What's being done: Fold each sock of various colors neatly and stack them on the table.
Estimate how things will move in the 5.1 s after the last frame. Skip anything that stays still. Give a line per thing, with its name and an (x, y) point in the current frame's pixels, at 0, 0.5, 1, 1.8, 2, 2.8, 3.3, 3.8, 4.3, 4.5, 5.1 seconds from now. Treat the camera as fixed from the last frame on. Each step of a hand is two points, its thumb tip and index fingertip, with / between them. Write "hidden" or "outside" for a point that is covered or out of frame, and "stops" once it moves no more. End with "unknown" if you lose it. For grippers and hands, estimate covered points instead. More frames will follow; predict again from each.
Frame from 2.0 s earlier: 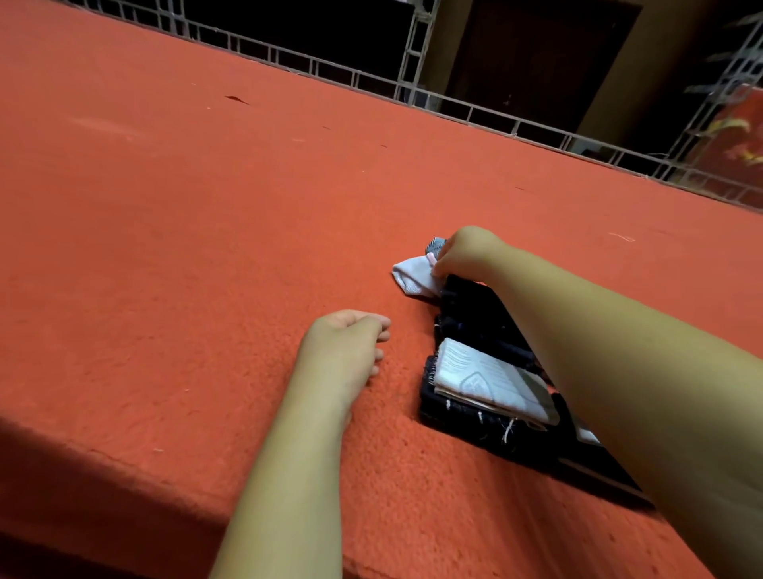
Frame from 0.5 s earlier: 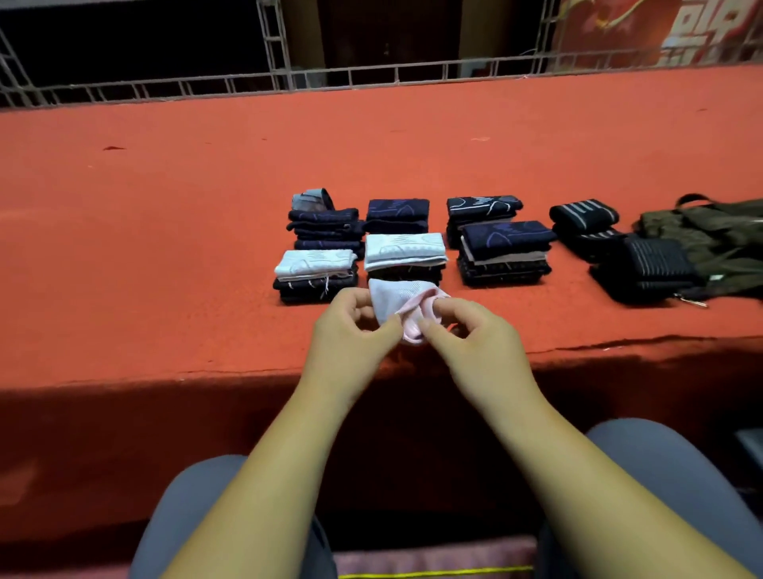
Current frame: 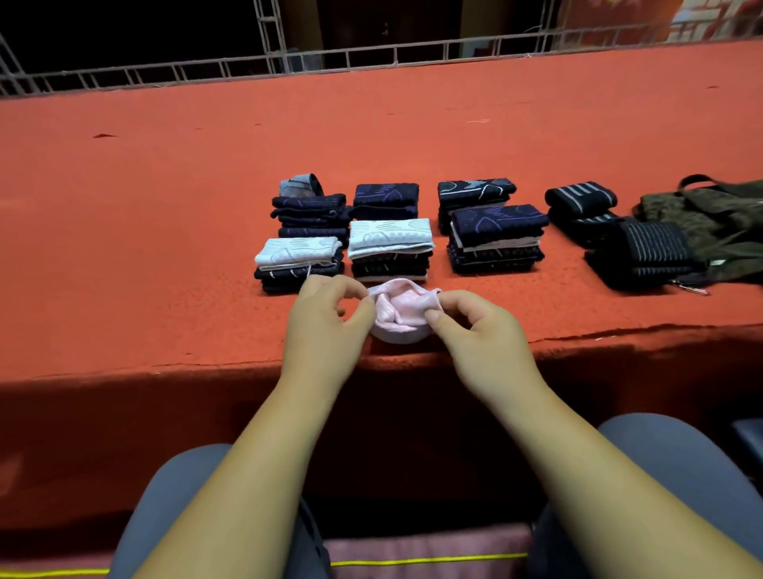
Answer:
pink patterned sock: (402, 310) (400, 289) (399, 309) (406, 337) (403, 348) (402, 380) (417, 343) (403, 349) (404, 347) (410, 336) (398, 333)
left hand: (368, 304)/(371, 302) (321, 288)/(327, 295) (316, 288)/(318, 292) (351, 291)/(345, 311) (351, 293)/(345, 310) (380, 291)/(383, 296) (411, 268)/(403, 273) (404, 274)/(410, 272) (394, 270)/(401, 255) (369, 268)/(381, 250) (367, 265)/(375, 260)
right hand: (432, 314)/(420, 308) (470, 289)/(455, 288) (477, 294)/(480, 314) (459, 284)/(470, 282) (454, 318)/(453, 321) (400, 341)/(400, 338) (430, 300)/(416, 286) (428, 301)/(425, 288) (433, 301)/(428, 287) (455, 291)/(449, 273) (448, 282)/(441, 285)

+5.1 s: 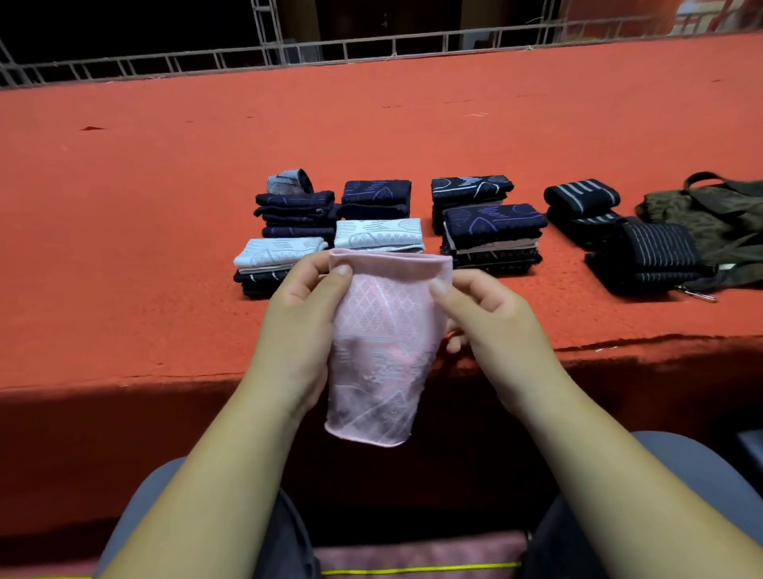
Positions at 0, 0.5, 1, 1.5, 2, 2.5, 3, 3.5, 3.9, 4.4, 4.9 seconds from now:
pink patterned sock: (383, 346) (396, 338) (395, 337) (401, 335) (409, 358) (412, 356) (403, 343) (409, 359) (408, 353) (409, 340) (415, 328)
left hand: (349, 271)/(358, 266) (370, 327)/(374, 299) (357, 313)/(365, 291) (353, 317)/(363, 289) (348, 308)/(362, 303) (385, 359)/(380, 290) (364, 306)/(373, 292) (357, 322)/(373, 310) (354, 311)/(362, 290) (374, 329)/(372, 294) (377, 318)/(383, 303)
right hand: (437, 290)/(429, 293) (430, 297)/(423, 285) (430, 314)/(421, 305) (443, 310)/(422, 292) (462, 312)/(429, 301) (443, 302)/(427, 289) (443, 316)/(419, 297) (455, 314)/(436, 309) (434, 329)/(440, 307) (428, 318)/(429, 280) (436, 317)/(427, 291)

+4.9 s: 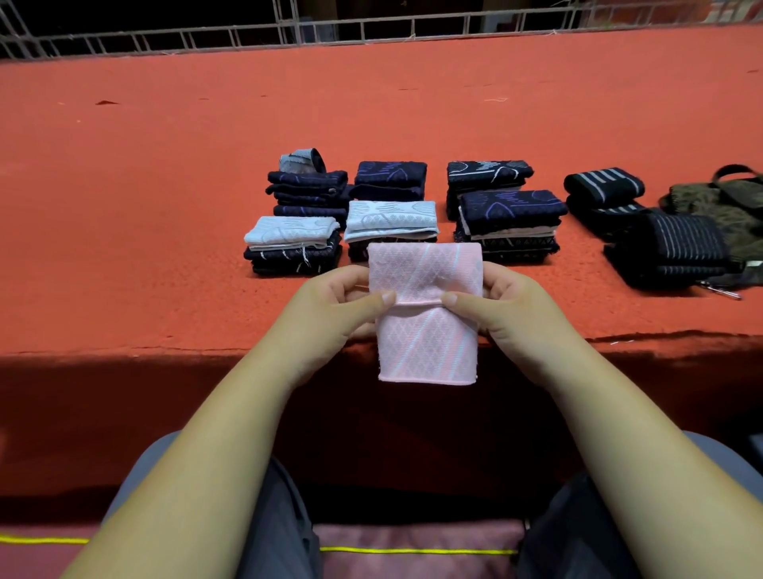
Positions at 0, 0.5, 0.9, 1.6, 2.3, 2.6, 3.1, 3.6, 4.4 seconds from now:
pink patterned sock: (426, 312) (410, 306) (410, 309) (412, 285) (397, 266) (377, 241) (326, 210) (289, 205) (293, 216)
left hand: (388, 299)/(395, 285) (374, 303)/(379, 277) (374, 290)/(396, 288) (383, 290)/(381, 269) (358, 274)/(354, 266) (336, 262)/(329, 230) (281, 228)/(273, 213) (244, 216)/(237, 201) (229, 230)/(237, 218)
right hand: (448, 301)/(439, 275) (452, 312)/(433, 280) (469, 315)/(434, 294) (440, 297)/(451, 256) (437, 281)/(440, 261) (420, 270)/(416, 240) (376, 238)/(367, 224) (322, 261)/(319, 207) (334, 232)/(314, 226)

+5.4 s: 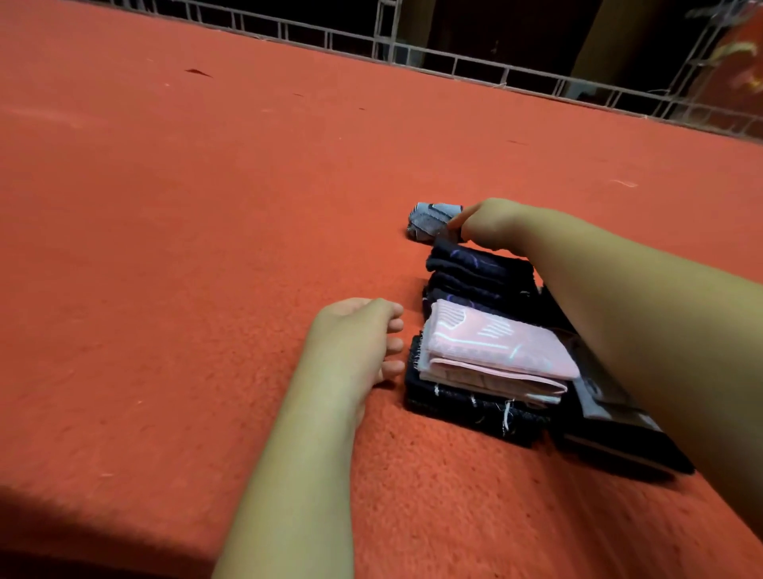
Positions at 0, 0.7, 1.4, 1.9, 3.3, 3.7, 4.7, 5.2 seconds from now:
black sock with white lines and grey inside: (434, 222) (535, 251) outside outside outside outside outside outside
left hand: (394, 309)/(402, 310) (585, 336)/(593, 251) outside outside outside outside outside outside
right hand: (462, 241)/(450, 243) (672, 275)/(621, 223) outside outside outside outside outside outside

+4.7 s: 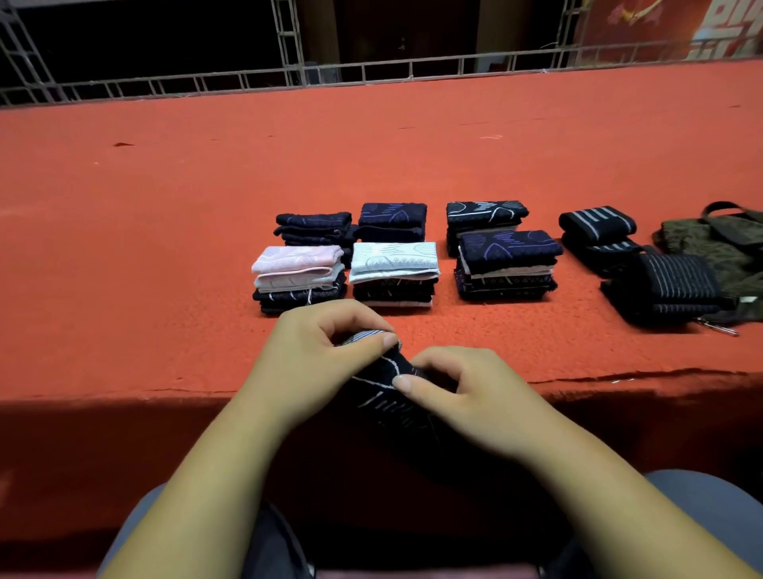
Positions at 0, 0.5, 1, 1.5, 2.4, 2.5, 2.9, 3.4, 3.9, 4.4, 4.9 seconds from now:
black sock with white lines and grey inside: (384, 388) (394, 383) (380, 404) (392, 407) (420, 400) (419, 395) (426, 371) (419, 367) (420, 388) (417, 371) (416, 359)
left hand: (385, 340)/(387, 341) (348, 282)/(356, 291) (376, 305)/(389, 311) (370, 323)/(375, 330) (404, 356)/(404, 336) (395, 349)/(398, 335) (393, 325)/(400, 309) (388, 336)/(396, 327) (372, 335)/(387, 329) (400, 344)/(391, 315) (394, 345)/(397, 319)
right hand: (400, 382)/(414, 392) (420, 346)/(415, 355) (416, 358)/(414, 341) (437, 387)/(439, 403) (462, 330)/(456, 332) (461, 328)/(458, 298) (449, 329)/(446, 335) (455, 340)/(443, 331) (474, 344)/(447, 341) (435, 354)/(434, 315) (445, 345)/(437, 339)

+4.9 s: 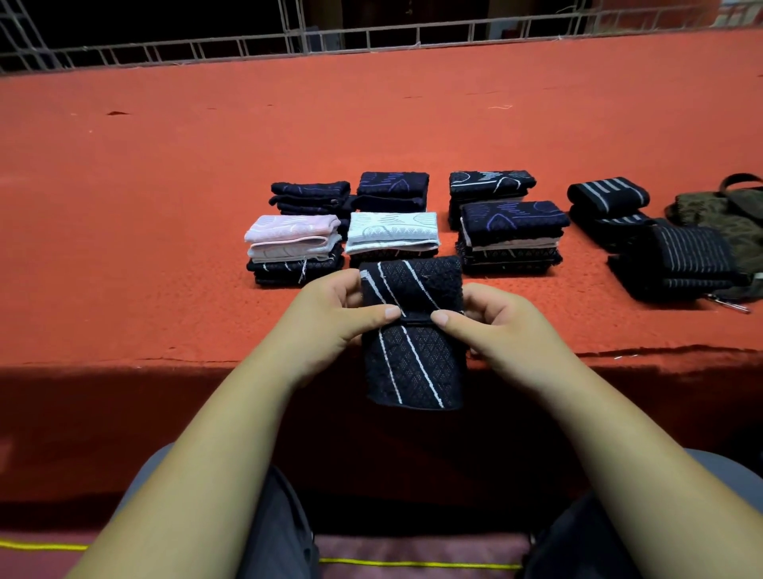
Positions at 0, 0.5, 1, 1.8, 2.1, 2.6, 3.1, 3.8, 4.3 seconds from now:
black sock with white lines and grey inside: (412, 331) (419, 322) (429, 318) (412, 296) (400, 282) (313, 202) (290, 211) (297, 214) (297, 214)
left hand: (390, 316)/(394, 290) (389, 318)/(395, 282) (386, 294)/(406, 297) (388, 294)/(382, 295) (371, 290)/(354, 268) (275, 214)/(270, 205) (252, 215)/(260, 213) (258, 230)/(274, 215) (442, 256)/(468, 244)
right hand: (443, 317)/(434, 311) (450, 310)/(439, 292) (485, 319)/(451, 304) (443, 305)/(441, 293) (430, 295)/(456, 281) (358, 235)/(347, 207) (316, 253)/(313, 206) (387, 269)/(364, 259) (559, 280)/(537, 271)

